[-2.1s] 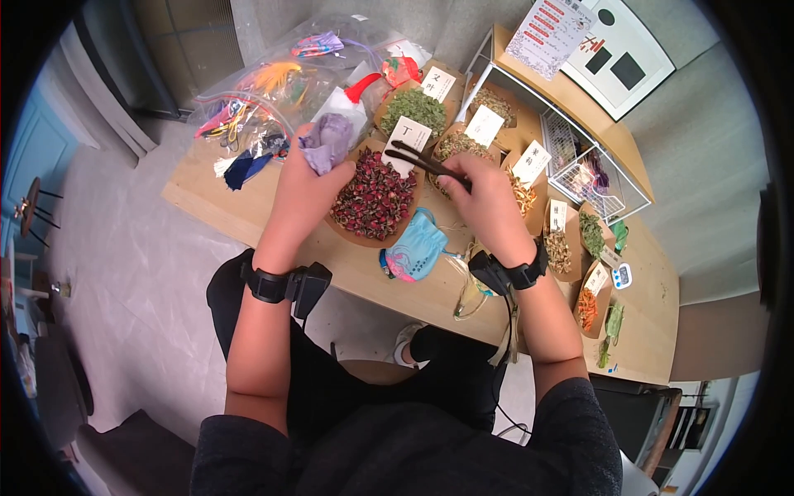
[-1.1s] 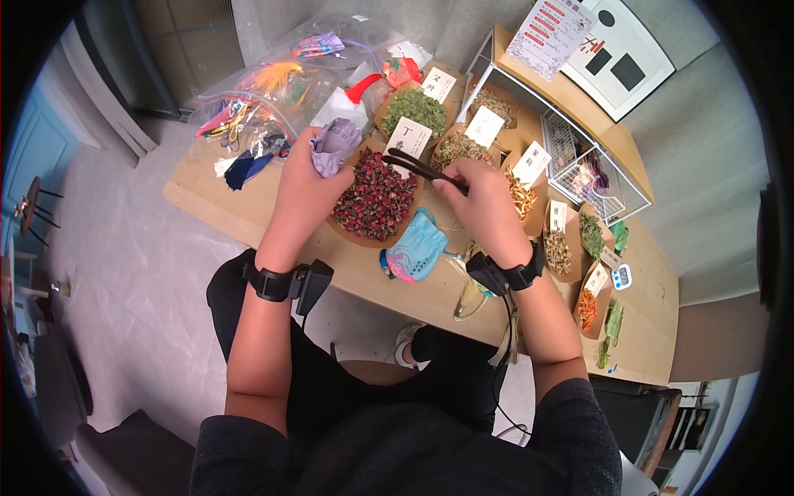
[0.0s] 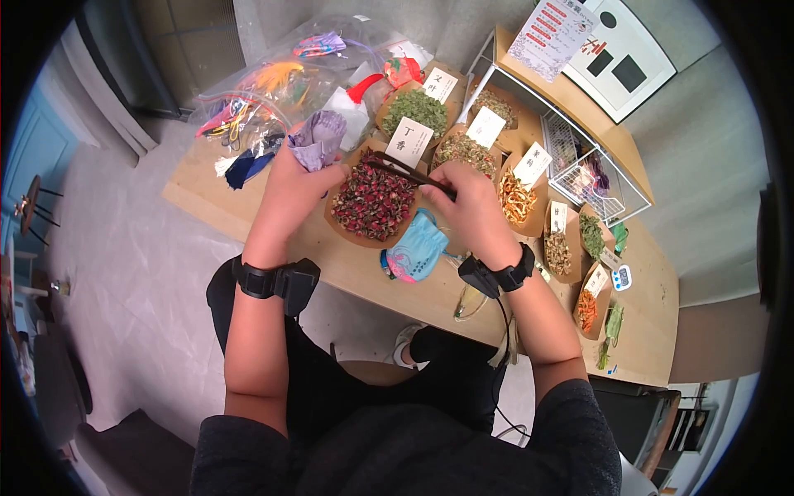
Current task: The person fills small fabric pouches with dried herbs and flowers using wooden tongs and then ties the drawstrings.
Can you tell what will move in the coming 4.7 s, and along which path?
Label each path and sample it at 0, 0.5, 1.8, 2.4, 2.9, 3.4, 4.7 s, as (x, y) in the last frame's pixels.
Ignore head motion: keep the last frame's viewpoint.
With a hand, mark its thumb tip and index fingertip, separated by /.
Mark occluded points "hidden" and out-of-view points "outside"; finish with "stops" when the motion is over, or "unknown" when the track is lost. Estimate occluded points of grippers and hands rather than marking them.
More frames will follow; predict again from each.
purple fabric pouch: (318, 139) (323, 142) (338, 148) (329, 144) (334, 148) (325, 140) (333, 145)
dark wooden tongs: (413, 174) (413, 173) (427, 155) (410, 178) (420, 156) (421, 160) (444, 179)
right hand: (429, 192)/(439, 183) (427, 189)/(437, 183) (438, 178)/(450, 173) (423, 192)/(432, 185) (440, 176)/(448, 167) (437, 180)/(447, 172) (461, 192)/(468, 189)

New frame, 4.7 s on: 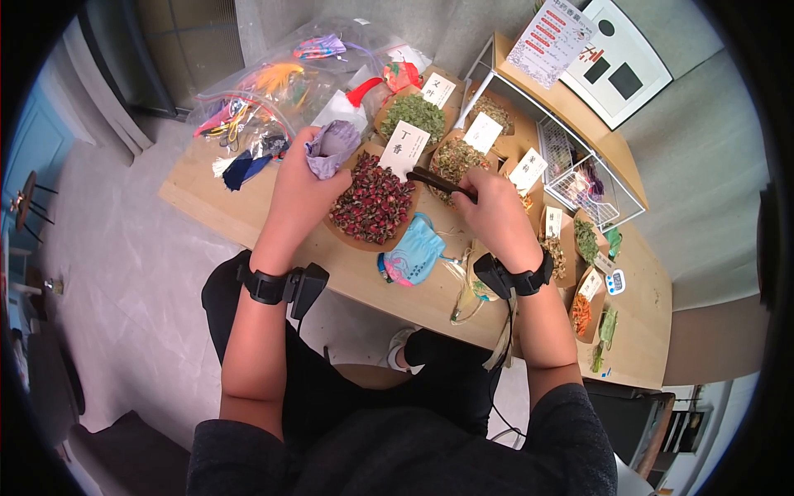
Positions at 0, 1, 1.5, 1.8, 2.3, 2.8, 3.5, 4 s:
purple fabric pouch: (333, 148) (338, 152) (336, 151) (343, 154) (336, 151) (313, 139) (326, 146) (337, 155)
dark wooden tongs: (442, 184) (441, 186) (444, 183) (449, 172) (444, 152) (420, 185) (413, 189) (427, 174)
right hand: (459, 196)/(466, 193) (459, 199)/(466, 194) (465, 196)/(472, 191) (471, 188)/(476, 180) (459, 178)/(464, 163) (433, 194)/(448, 192) (430, 197)/(442, 192) (437, 189)/(450, 180)

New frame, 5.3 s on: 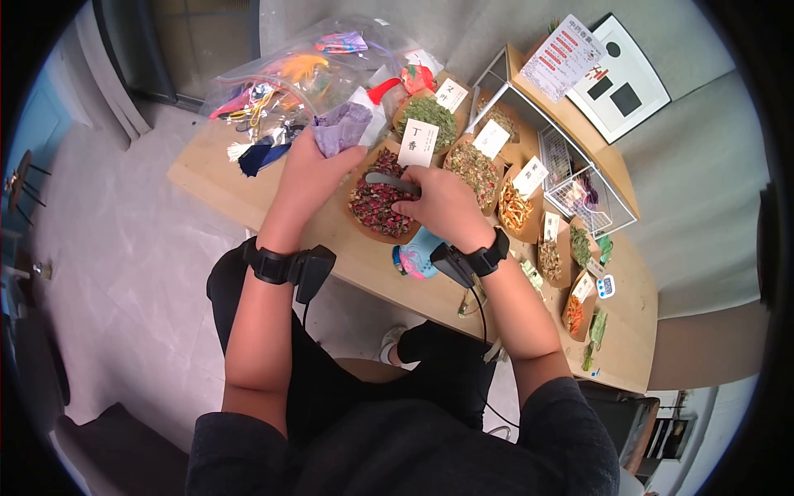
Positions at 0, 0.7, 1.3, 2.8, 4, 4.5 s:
purple fabric pouch: (340, 129) (372, 153) (367, 143) (324, 116) (356, 140) (369, 152)
dark wooden tongs: (395, 182) (446, 114) (406, 145) (392, 180) (403, 171) (460, 133)
left hand: (361, 149)/(351, 129) (374, 182)/(372, 141) (386, 175)/(371, 130) (353, 138)/(354, 121) (373, 165)/(361, 130) (373, 173)/(368, 139)
right hand: (400, 205)/(409, 187) (406, 136)/(408, 114) (395, 162)/(406, 146) (401, 202)/(401, 186) (412, 201)/(418, 189) (422, 159)/(420, 149)

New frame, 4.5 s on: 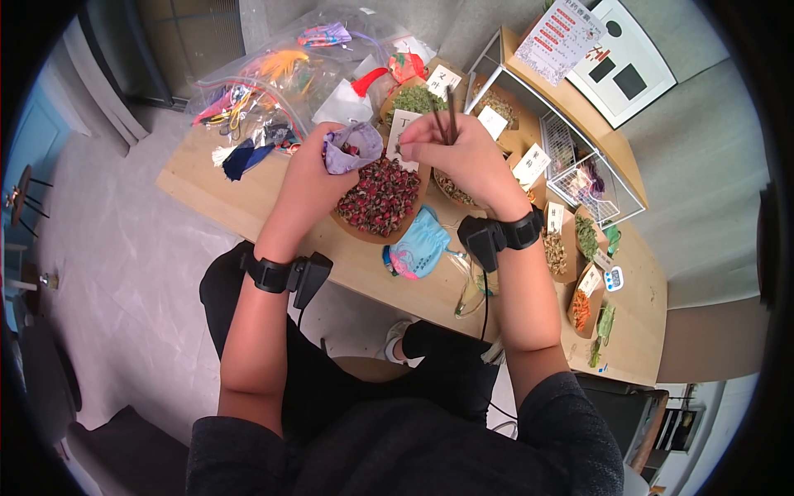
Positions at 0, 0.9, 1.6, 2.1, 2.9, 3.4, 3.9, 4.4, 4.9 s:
purple fabric pouch: (351, 148) (298, 122) (314, 130) (357, 157) (306, 125) (307, 126) (308, 126) (330, 136) (343, 138)
dark wooden tongs: (445, 122) (361, 171) (386, 150) (436, 124) (378, 157) (360, 173) (355, 179) (441, 120) (448, 119)
left hand: (356, 170)/(349, 134) (319, 140)/(307, 122) (327, 150)/(312, 121) (351, 176)/(349, 136) (333, 141)/(313, 119) (333, 142)/(316, 118) (332, 144)/(314, 121) (343, 157)/(328, 125) (357, 163)/(340, 135)
right hand: (404, 152)/(403, 142) (367, 191)/(370, 177) (384, 178)/(385, 171) (385, 156)/(381, 147) (376, 184)/(384, 166) (367, 189)/(366, 173) (368, 186)/(362, 175) (398, 149)/(399, 135) (399, 140)/(400, 127)

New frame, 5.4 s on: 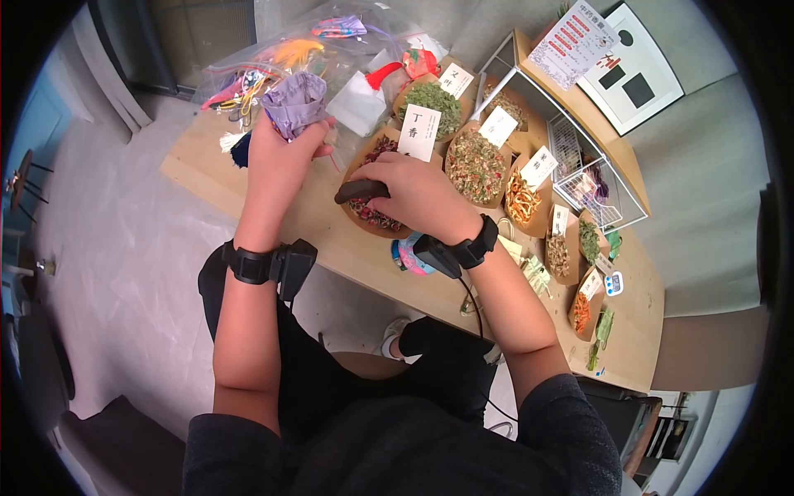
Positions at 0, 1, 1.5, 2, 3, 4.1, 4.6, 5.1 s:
purple fabric pouch: (294, 105) (350, 132) (386, 163) (375, 148) (318, 111) (336, 118) (349, 126) (383, 148)
dark wooden tongs: (365, 190) (468, 120) (417, 135) (453, 135) (398, 162) (396, 156) (423, 131) (452, 123)
left hand: (323, 122)/(311, 96) (356, 154)/(347, 120) (399, 189)/(390, 144) (387, 170)/(379, 138) (339, 130)/(327, 95) (350, 139)/(343, 109) (353, 150)/(349, 115) (384, 172)/(380, 135)
right hand: (375, 203)/(362, 180) (412, 138)/(408, 129) (401, 157)/(403, 131) (406, 153)/(408, 127) (406, 191)/(412, 168) (406, 178)/(405, 159) (412, 154)/(416, 148) (412, 136)/(411, 118)

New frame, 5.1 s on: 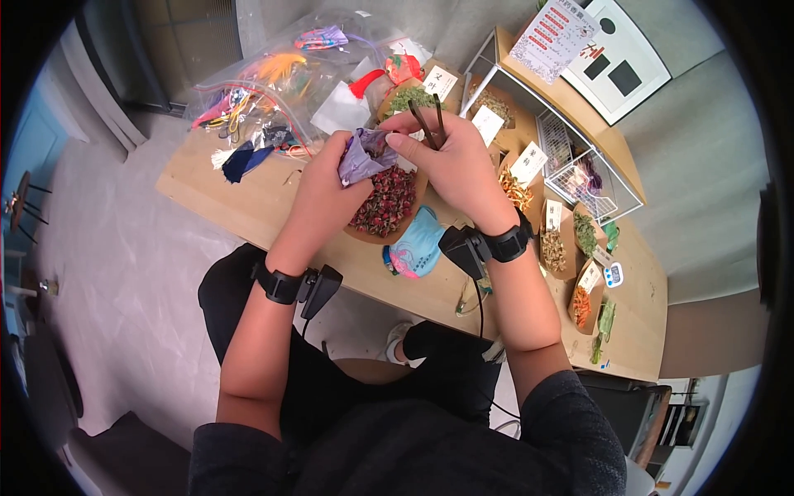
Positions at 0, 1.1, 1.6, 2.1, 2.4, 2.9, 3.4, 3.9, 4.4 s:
purple fabric pouch: (366, 156) (311, 127) (312, 126) (313, 125) (314, 126) (346, 141) (333, 135) (296, 123) (300, 124)
dark wooden tongs: (431, 126) (389, 156) (386, 158) (385, 158) (386, 158) (440, 117) (432, 125) (360, 170) (365, 163)
left hand: (369, 179)/(363, 143) (331, 144)/(320, 111) (332, 144)/(321, 110) (332, 144)/(323, 111) (332, 144)/(323, 111) (354, 167)/(348, 135) (347, 157)/(341, 125) (315, 139)/(310, 109) (318, 139)/(315, 111)
right hand: (392, 142)/(390, 125) (396, 183)/(402, 168) (396, 179)/(400, 164) (394, 180)/(403, 165) (399, 180)/(405, 168) (396, 135)/(405, 127) (395, 135)/(399, 129) (370, 184)/(366, 172) (370, 179)/(371, 167)

